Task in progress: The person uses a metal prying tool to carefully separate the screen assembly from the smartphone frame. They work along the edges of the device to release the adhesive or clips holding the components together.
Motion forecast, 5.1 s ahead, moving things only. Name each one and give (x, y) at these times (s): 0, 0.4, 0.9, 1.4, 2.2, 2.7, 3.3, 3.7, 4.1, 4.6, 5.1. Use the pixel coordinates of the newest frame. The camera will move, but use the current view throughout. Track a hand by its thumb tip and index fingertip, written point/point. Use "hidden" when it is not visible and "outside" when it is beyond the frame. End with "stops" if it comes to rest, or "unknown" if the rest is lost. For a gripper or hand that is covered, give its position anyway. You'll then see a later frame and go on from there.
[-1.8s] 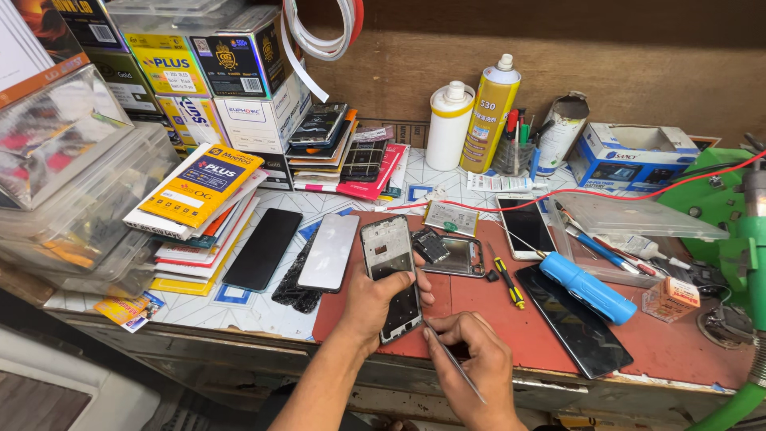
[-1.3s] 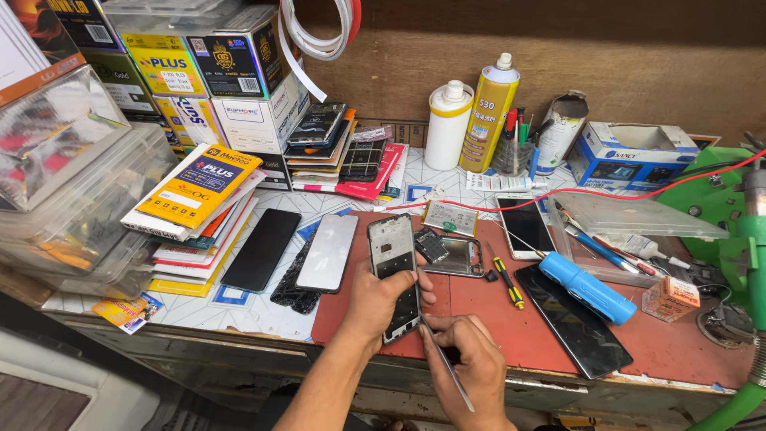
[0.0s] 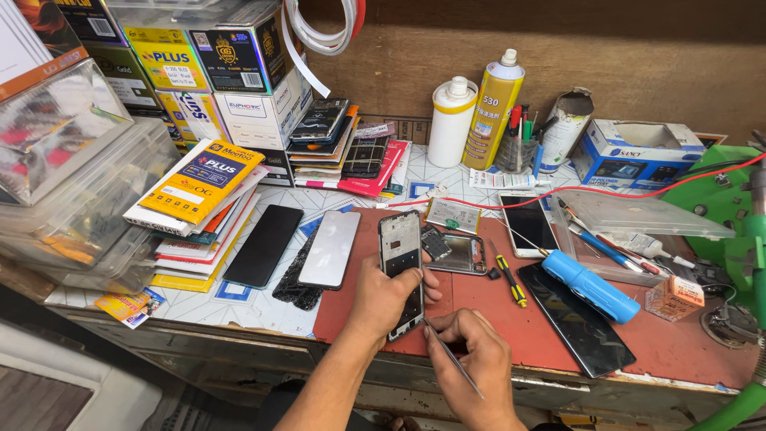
thin metal prying tool: (455, 360) (454, 358) (453, 360) (452, 362) (460, 363) (449, 358) (457, 358) (446, 364) (447, 362) (453, 372) (443, 376)
right hand: (430, 333)/(445, 341) (427, 336)/(444, 345) (425, 338)/(441, 346) (425, 337)/(441, 345) (425, 338)/(441, 349) (426, 337)/(443, 345) (425, 336)/(441, 345) (425, 329)/(443, 344) (425, 326)/(442, 338) (425, 339)/(443, 352) (413, 349)/(435, 360)

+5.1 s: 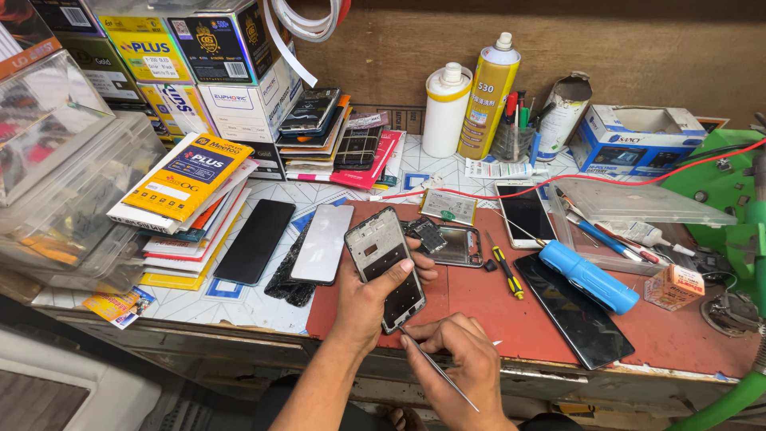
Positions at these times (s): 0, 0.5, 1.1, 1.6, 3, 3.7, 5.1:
gray and black smartphone frame: (385, 269) (388, 270) (388, 270) (388, 270) (388, 274) (382, 284) (385, 283)
thin metal prying tool: (439, 370) (435, 376) (431, 374) (427, 379) (442, 360) (438, 362) (461, 364)
left hand: (410, 262)/(413, 243) (413, 263)/(417, 247) (413, 263)/(417, 246) (414, 263)/(416, 248) (383, 253)/(413, 243) (329, 267)/(386, 254) (327, 266)/(376, 243)
right hand: (409, 343)/(432, 354) (403, 347)/(424, 358) (402, 344)/(419, 352) (399, 347)/(418, 355) (412, 333)/(429, 341) (407, 332)/(421, 340) (432, 328)/(450, 343)

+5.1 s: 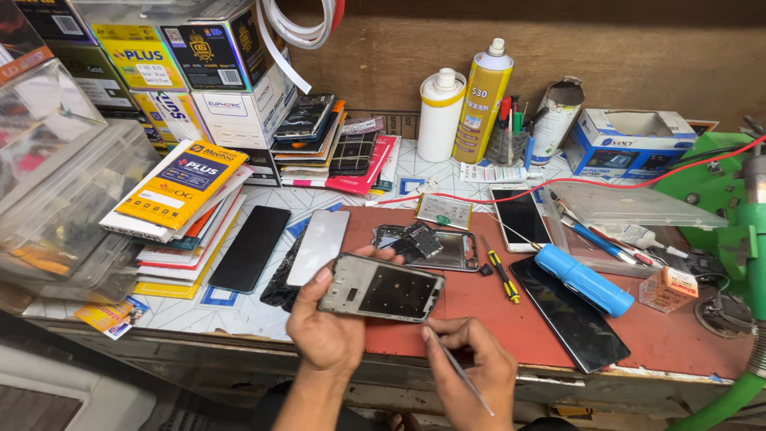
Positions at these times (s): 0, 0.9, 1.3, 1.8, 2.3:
gray and black smartphone frame: (382, 289) (382, 294) (385, 297) (406, 303) (405, 301)
left hand: (323, 273)/(372, 249) (357, 291)/(359, 268) (361, 294)/(362, 281) (389, 310)/(376, 304) (388, 305)/(375, 300)

